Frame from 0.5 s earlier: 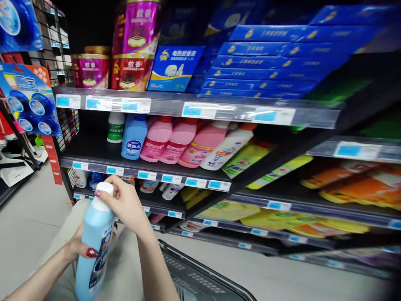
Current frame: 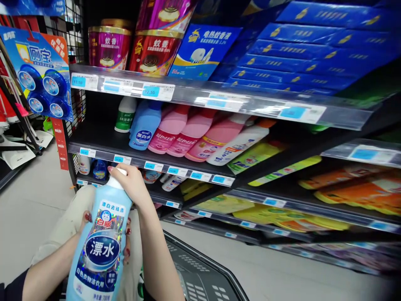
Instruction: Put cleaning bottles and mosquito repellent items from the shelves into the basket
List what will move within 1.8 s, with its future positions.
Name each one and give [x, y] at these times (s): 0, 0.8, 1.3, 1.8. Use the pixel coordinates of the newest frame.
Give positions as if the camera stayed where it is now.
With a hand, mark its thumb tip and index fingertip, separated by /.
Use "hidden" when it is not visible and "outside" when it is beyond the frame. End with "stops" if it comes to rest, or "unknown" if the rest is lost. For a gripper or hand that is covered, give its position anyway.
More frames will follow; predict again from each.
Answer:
light blue bleach bottle with white cap: [103, 242] [113, 226] [115, 224] [96, 225]
right hand: [108, 166]/[114, 179] [140, 162]/[125, 163] [142, 160]/[127, 161] [132, 164]/[121, 162]

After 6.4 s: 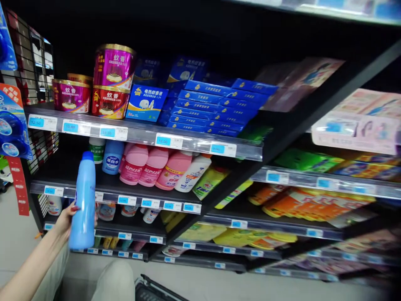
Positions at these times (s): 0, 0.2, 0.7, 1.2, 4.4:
blue bleach bottle with blue cap: [84, 203] [74, 224] outside outside hidden
blue bleach bottle with blue cap: [113, 156] [113, 156] [113, 156] [113, 156] outside

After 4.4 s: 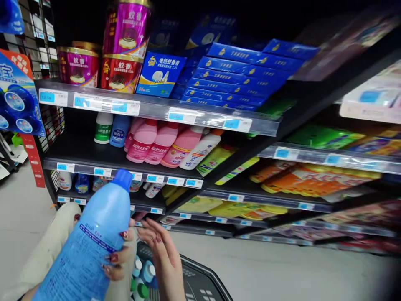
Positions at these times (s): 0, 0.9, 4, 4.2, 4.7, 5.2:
blue bleach bottle with blue cap: [88, 247] outside [173, 289] stops
pink bottle with red cap: [142, 141] [142, 141] [92, 252] [89, 268] outside outside
left hand: [79, 210]/[128, 220] outside/[111, 252] [89, 215]/[113, 249] [89, 232]/[110, 276] [64, 258]/[122, 288] outside/[127, 264]
right hand: [156, 232]/[147, 220] [114, 261]/[124, 257] [141, 250]/[136, 235] [138, 233]/[129, 214] [118, 248]/[113, 221] outside

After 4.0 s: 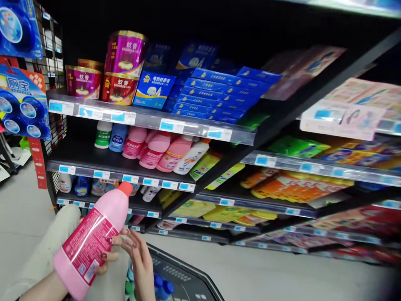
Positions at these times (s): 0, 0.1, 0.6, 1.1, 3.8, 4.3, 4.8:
pink bottle with red cap: [93, 241] [87, 256] [43, 286] [134, 299] [180, 295] [180, 295] hidden
pink bottle with red cap: [155, 150] [155, 150] [155, 150] [155, 150] [148, 166] [80, 271] outside
left hand: [90, 211]/[111, 240] [90, 226]/[108, 263] [69, 244]/[118, 270] outside/[123, 253] [147, 161]/[144, 159] [91, 226]/[125, 250] outside/[109, 265]
right hand: [135, 244]/[131, 231] [133, 226]/[126, 212] [116, 234]/[112, 214] [149, 278]/[166, 285] unknown

